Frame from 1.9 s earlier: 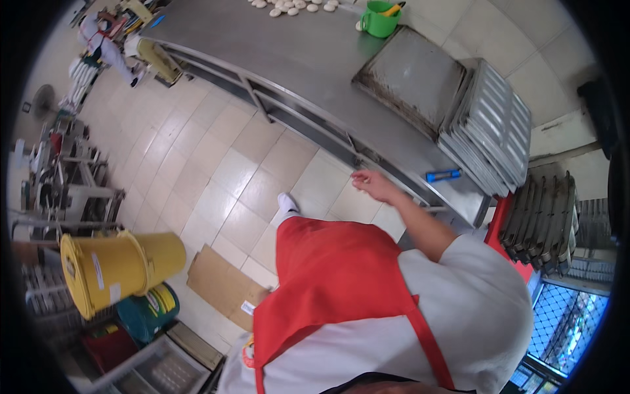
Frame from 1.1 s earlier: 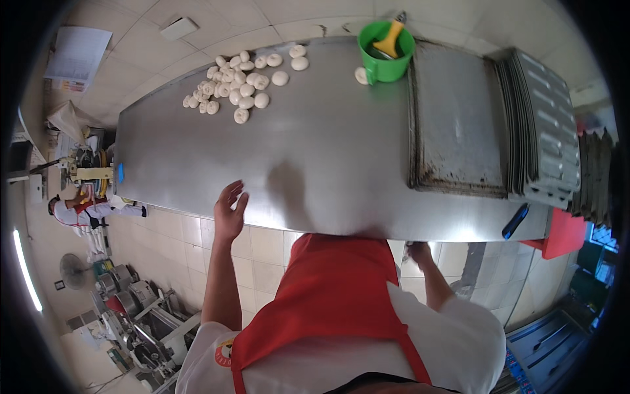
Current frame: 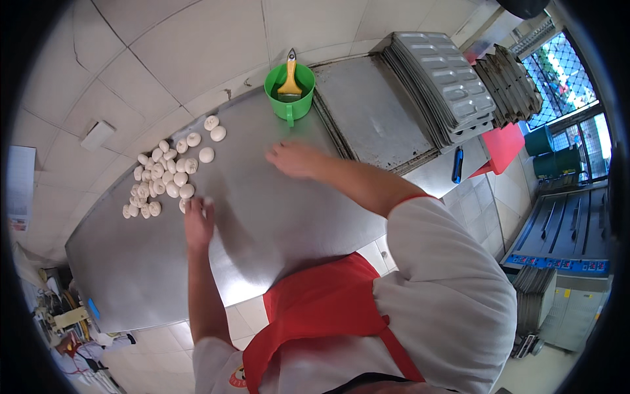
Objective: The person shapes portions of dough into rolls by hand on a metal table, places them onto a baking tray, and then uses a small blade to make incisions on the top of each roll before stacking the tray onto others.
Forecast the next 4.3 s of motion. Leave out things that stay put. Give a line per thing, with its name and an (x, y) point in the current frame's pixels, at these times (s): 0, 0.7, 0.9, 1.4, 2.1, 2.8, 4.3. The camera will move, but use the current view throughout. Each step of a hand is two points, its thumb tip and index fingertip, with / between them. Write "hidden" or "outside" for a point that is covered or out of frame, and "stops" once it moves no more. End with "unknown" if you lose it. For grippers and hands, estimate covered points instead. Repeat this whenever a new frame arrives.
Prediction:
white dough piece: (184, 205) hidden hidden hidden hidden hidden (315, 131)
left hand: (215, 205)/(207, 199) (251, 251)/(248, 240) (254, 222)/(252, 208) (255, 223)/(253, 208) (257, 218)/(250, 199) (255, 208)/(246, 191) (322, 121)/(320, 124)
right hand: (286, 161)/(283, 156) (302, 230)/(301, 222) (282, 204)/(285, 194) (291, 204)/(291, 199) (292, 213)/(292, 208) (283, 203)/(277, 191) (327, 132)/(329, 117)

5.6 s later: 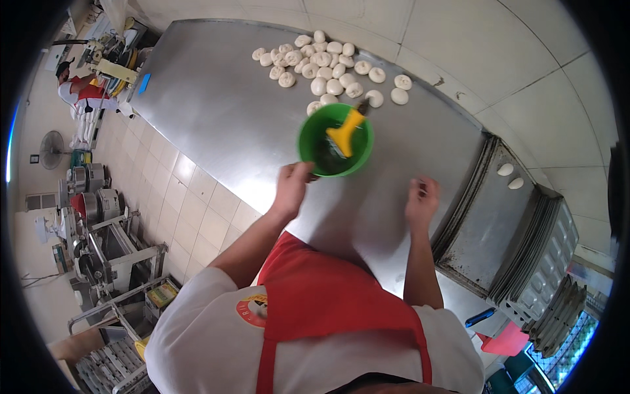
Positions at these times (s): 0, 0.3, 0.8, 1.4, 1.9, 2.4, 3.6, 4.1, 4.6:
green plastic mug: (336, 141) (237, 129) (187, 156) (204, 176) (253, 120) (260, 120) stops
yellow-handled brush: (345, 130) (238, 117) (181, 149) (193, 175) (239, 119) (248, 109) stops
white dough piece: (314, 107) (314, 107) (334, 108) (367, 152) (371, 211) (354, 203) hidden hidden hidden
white dough piece: (328, 99) (328, 99) (344, 110) (378, 156) (380, 216) (364, 211) hidden hidden hidden
left hand: (308, 162)/(318, 170) (223, 152)/(234, 156) (189, 178)/(201, 176) (201, 199)/(210, 196) (239, 138)/(248, 142) (255, 158)/(243, 153) (337, 189)/(346, 182) (337, 183)/(346, 174) (340, 182)/(348, 171)
right hand: (413, 182)/(417, 176) (333, 129)/(341, 113) (339, 115)/(351, 98) (368, 154)/(384, 149) (368, 212)/(383, 202) (349, 202)/(360, 198) (371, 215)/(375, 212) (382, 205)/(388, 201) (378, 213)/(384, 209)

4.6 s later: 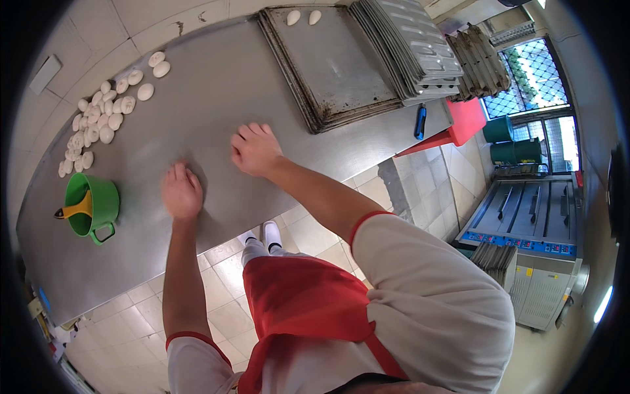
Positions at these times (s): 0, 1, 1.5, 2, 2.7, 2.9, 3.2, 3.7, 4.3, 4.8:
white dough piece: hidden hidden (201, 162) (248, 80) (312, 33) (298, 43) stops
white dough piece: hidden (258, 138) (256, 135) outside (338, 15) stops
white dough piece: (146, 92) (146, 92) (146, 92) (146, 92) (146, 92) (146, 92) (146, 92) (153, 191) hidden hidden
white dough piece: (161, 69) (161, 69) (161, 69) (161, 69) (161, 69) (161, 69) (161, 69) (230, 125) hidden hidden
left hand: (188, 175)/(184, 161) (197, 166)/(188, 147) (207, 162)/(194, 143) (251, 81)/(243, 73) (301, 30)/(296, 35) (237, 54)/(223, 51) (149, 106)/(134, 105) (166, 197)/(152, 187) (186, 213)/(184, 198) (186, 180)/(182, 162)
right hand: (237, 156)/(238, 149) (233, 158)/(228, 145) (234, 153)/(227, 139) outside (307, 40)/(314, 31) (292, 49)/(303, 41) (204, 59)/(206, 53) (237, 140)/(228, 127) (250, 177)/(253, 168) (237, 164)/(239, 159)

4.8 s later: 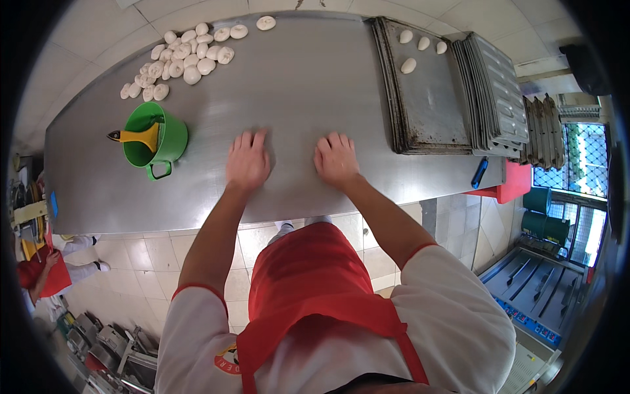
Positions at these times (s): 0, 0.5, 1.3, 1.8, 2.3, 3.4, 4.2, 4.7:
white dough piece: hidden hidden (264, 143) (379, 82) (413, 62) stops
white dough piece: hidden hidden (314, 136) (473, 57) (464, 68) (451, 73) stops
white dough piece: (225, 55) (225, 55) (225, 55) (225, 55) (225, 55) (229, 87) hidden hidden
left hand: (262, 148)/(263, 130) (263, 126)/(264, 104) (265, 146)/(264, 124) (381, 78)/(373, 75) (411, 66)/(412, 55) (235, 95)/(226, 87) (251, 177)/(254, 164) (257, 155)/(261, 142)
right hand: (317, 151)/(320, 147) (307, 130)/(309, 122) (312, 141)/(310, 126) (455, 54)/(465, 53) (453, 71)/(464, 71) (263, 41)/(264, 32) (319, 166)/(322, 162) (309, 151)/(313, 147)

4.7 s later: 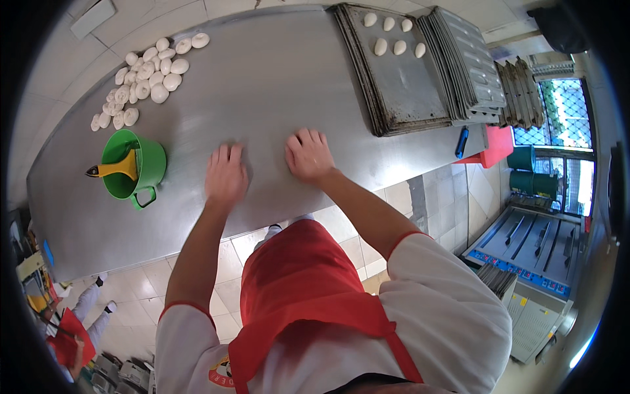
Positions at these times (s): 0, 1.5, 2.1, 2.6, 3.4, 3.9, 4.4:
white dough piece: hidden (287, 135) (415, 79) (400, 71) (410, 74) stops
white dough piece: hidden (238, 150) (402, 64) (385, 74) (389, 76) stops
left hand: (237, 163)/(239, 149) (242, 155)/(238, 138) (401, 73)/(393, 69) (384, 78)/(382, 68) (207, 89)/(207, 72) (248, 188)/(245, 177) (243, 159)/(246, 148)
right hand: (288, 149)/(292, 145) (292, 139)/(288, 121) (407, 83)/(417, 77) (393, 74)/(402, 70) (304, 100)/(304, 86) (282, 182)/(277, 172) (276, 164)/(279, 155)

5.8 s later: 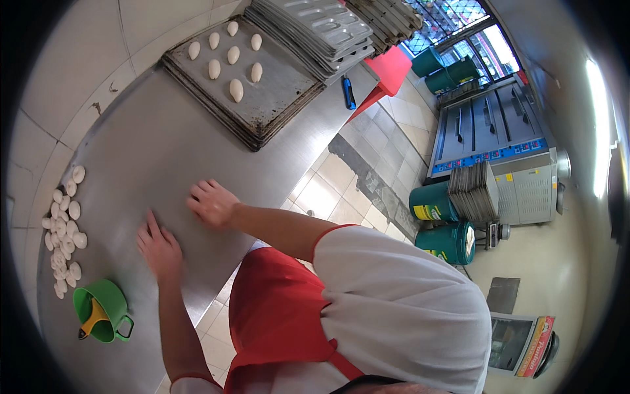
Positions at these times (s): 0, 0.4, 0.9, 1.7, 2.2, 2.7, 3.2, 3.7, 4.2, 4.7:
white dough piece: hidden hidden hidden (234, 67) (272, 59) stops
white dough piece: hidden hidden hidden (169, 200) (269, 90) (252, 102) stops
white dough piece: (78, 174) (78, 174) (78, 174) (78, 174) (78, 174) (78, 174) (81, 180) (199, 187) hidden hidden
white dough piece: (71, 187) (71, 187) (71, 187) (71, 187) (71, 187) (71, 187) (122, 199) (205, 213) hidden hidden
left hand: (160, 228)/(147, 209) (163, 227)/(150, 209) (159, 204)/(150, 188) (167, 195)/(161, 189) (258, 90)/(260, 94) (215, 117)/(212, 115) (87, 193)/(75, 178) (197, 216)/(195, 200) (171, 247)/(163, 241) (162, 235)/(154, 224)
right hand: (197, 212)/(194, 204) (201, 219)/(191, 203) (184, 203)/(176, 193) (228, 79)/(235, 60) (264, 106)/(263, 86) (246, 117)/(257, 97) (306, 144)/(306, 134) (205, 198)/(190, 173) (203, 245)/(198, 240) (196, 208)/(193, 203)

